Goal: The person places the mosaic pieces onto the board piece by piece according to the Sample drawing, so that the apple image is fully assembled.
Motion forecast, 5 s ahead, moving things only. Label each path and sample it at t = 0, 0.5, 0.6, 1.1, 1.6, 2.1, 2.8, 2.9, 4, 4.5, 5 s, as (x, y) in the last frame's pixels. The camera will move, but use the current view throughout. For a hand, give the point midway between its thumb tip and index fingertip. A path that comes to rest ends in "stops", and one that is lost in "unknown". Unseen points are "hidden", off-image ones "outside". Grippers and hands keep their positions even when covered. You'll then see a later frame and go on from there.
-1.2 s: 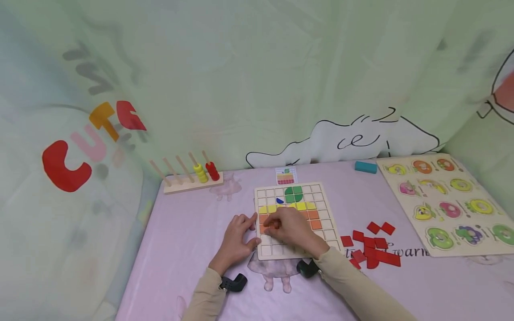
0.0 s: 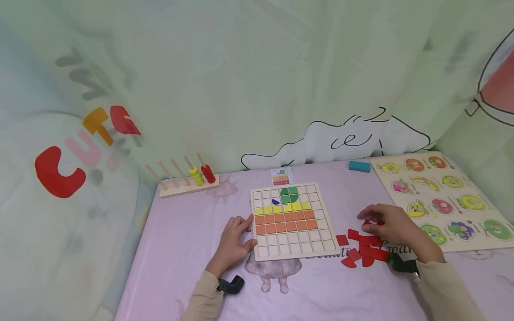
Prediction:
red square tile: (368, 225) (367, 215) (365, 212) (330, 210) (278, 229) (262, 241) stops
red square tile: (353, 235) (353, 235) (353, 235) (353, 235) (353, 235) (353, 235) (353, 235) (353, 235) (353, 233) (357, 225) (330, 218)
right hand: (371, 223) (372, 219) (372, 213) (341, 210) (290, 232) (275, 242) (276, 239) (275, 240) (356, 236) (360, 228) (339, 219)

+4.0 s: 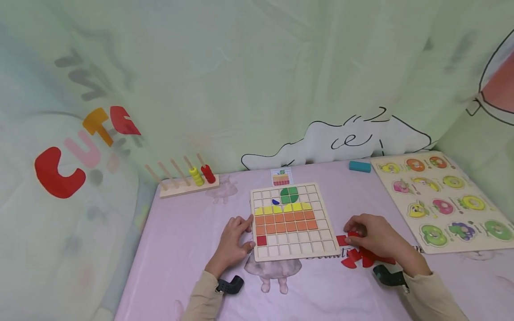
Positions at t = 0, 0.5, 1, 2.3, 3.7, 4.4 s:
red square tile: (353, 234) (357, 225) (330, 219) (271, 239) stops
red square tile: (342, 241) (342, 241) (342, 241) (342, 241) (341, 240) (337, 219)
right hand: (357, 236) (361, 228) (339, 219) (284, 238) (352, 239) (345, 221)

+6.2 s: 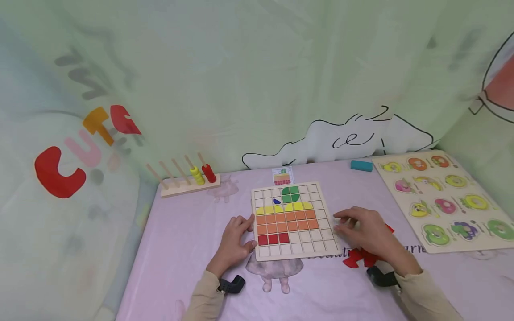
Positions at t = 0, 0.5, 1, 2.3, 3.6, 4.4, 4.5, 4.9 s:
red square tile: (390, 229) (386, 229) (376, 223) (295, 235) stops
red square tile: (368, 241) (368, 241) (368, 241) (368, 241) hidden (365, 238) (363, 234) (351, 219)
right hand: (345, 224) (393, 227) (380, 223) (307, 235) (345, 227) (378, 238) (377, 233) (361, 217)

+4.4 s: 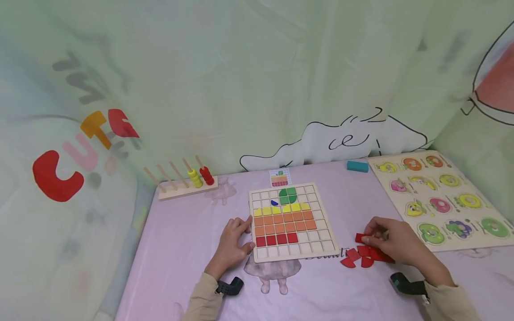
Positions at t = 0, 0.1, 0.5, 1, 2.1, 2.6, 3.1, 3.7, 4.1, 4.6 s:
red square tile: (361, 238) (360, 234) (347, 219) (314, 226) (302, 237) stops
red square tile: (374, 243) (374, 243) (374, 243) (374, 243) (374, 243) (374, 243) (374, 242) (343, 226) (317, 232) (313, 234)
right hand: (374, 237) (374, 233) (357, 217) (327, 227) (316, 236) (374, 232) (383, 242) (353, 225) (330, 232) (328, 234)

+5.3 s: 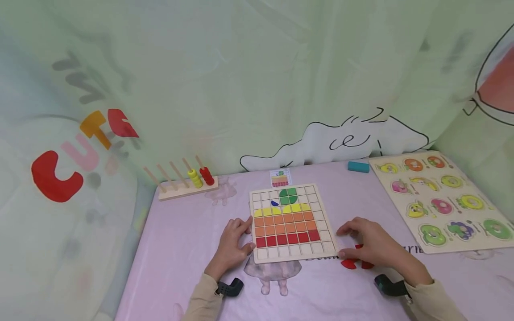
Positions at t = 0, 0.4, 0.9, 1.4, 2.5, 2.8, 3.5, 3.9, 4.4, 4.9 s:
red quarter-circle tile: (348, 264) (347, 262) (348, 251) (342, 223) (275, 247) (265, 255) stops
right hand: (347, 245) (357, 261) (360, 247) (353, 223) (287, 248) (276, 256) (275, 252) (274, 252) (283, 245) (362, 234)

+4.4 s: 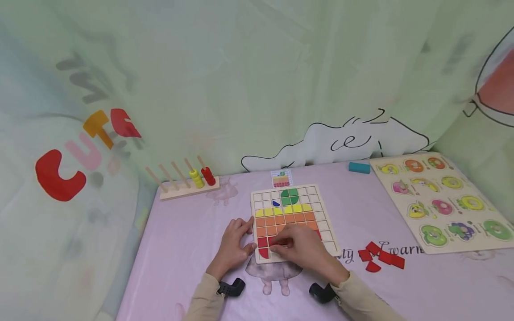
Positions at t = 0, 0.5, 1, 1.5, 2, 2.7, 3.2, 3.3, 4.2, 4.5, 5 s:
red square tile: (373, 249) (373, 248) (373, 247) (359, 230) (303, 234) (273, 248) (273, 250) stops
right hand: (285, 245) (364, 234) (381, 247) (366, 233) (314, 235) (284, 248) (286, 247) (286, 247) (285, 252) (285, 251) (311, 242)

